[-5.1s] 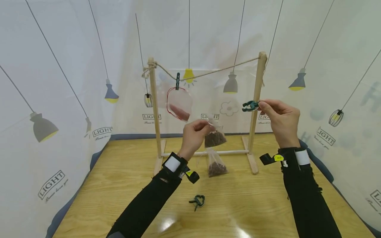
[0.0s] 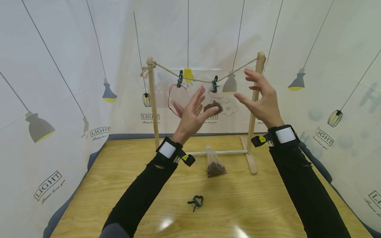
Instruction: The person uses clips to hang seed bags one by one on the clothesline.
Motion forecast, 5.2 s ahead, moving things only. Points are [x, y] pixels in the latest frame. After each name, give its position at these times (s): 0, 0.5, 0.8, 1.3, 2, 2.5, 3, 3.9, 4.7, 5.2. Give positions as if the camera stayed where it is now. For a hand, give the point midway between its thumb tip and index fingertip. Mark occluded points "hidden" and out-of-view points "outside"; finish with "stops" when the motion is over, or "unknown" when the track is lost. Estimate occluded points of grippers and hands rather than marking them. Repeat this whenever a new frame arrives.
green spring clip: [196, 202] [196, 202] [196, 202] [196, 202] [196, 202] [196, 202] [198, 202] [197, 201] [198, 185] [199, 169]
left hand: [207, 98] [205, 110] [200, 117] [194, 132] [197, 167] [196, 186] [193, 196] [191, 196] [192, 179] [192, 165]
right hand: [238, 86] [255, 88] [254, 92] [253, 95] [252, 96] [252, 96] [252, 96] [253, 97] [252, 96] [251, 107]

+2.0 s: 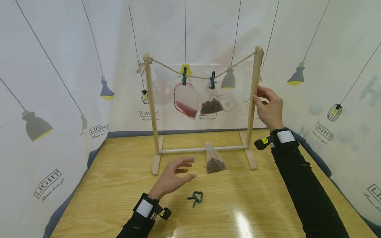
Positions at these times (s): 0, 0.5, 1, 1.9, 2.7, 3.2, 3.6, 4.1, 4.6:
green spring clip: [196, 198] [196, 198] [197, 198] [196, 197] [197, 181] [197, 166] [201, 157] [205, 153] [206, 154]
left hand: [195, 164] [195, 183] [193, 192] [191, 192] [191, 176] [191, 162] [193, 153] [196, 149] [198, 149]
right hand: [251, 92] [251, 92] [251, 92] [251, 92] [250, 92] [250, 103] [242, 116] [217, 141] [210, 151]

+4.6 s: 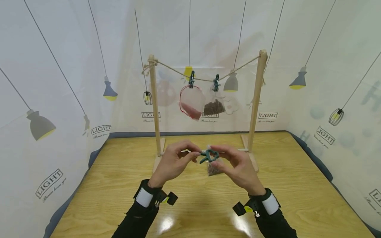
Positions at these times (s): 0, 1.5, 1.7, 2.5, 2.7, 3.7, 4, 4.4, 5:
green spring clip: [210, 156] [206, 151] [204, 151] [197, 152] [195, 153] [193, 153] [193, 153] [192, 150] [196, 131]
white mesh bag of brown seeds: [214, 168] [214, 168] [214, 168] [214, 168] [214, 168] [216, 165] [217, 166] [218, 167] [230, 140]
left hand: [201, 151] [201, 148] [199, 148] [192, 148] [190, 149] [187, 149] [187, 149] [187, 146] [190, 127]
right hand: [212, 153] [210, 151] [211, 149] [221, 145] [220, 150] [215, 157] [216, 158] [217, 157] [231, 133]

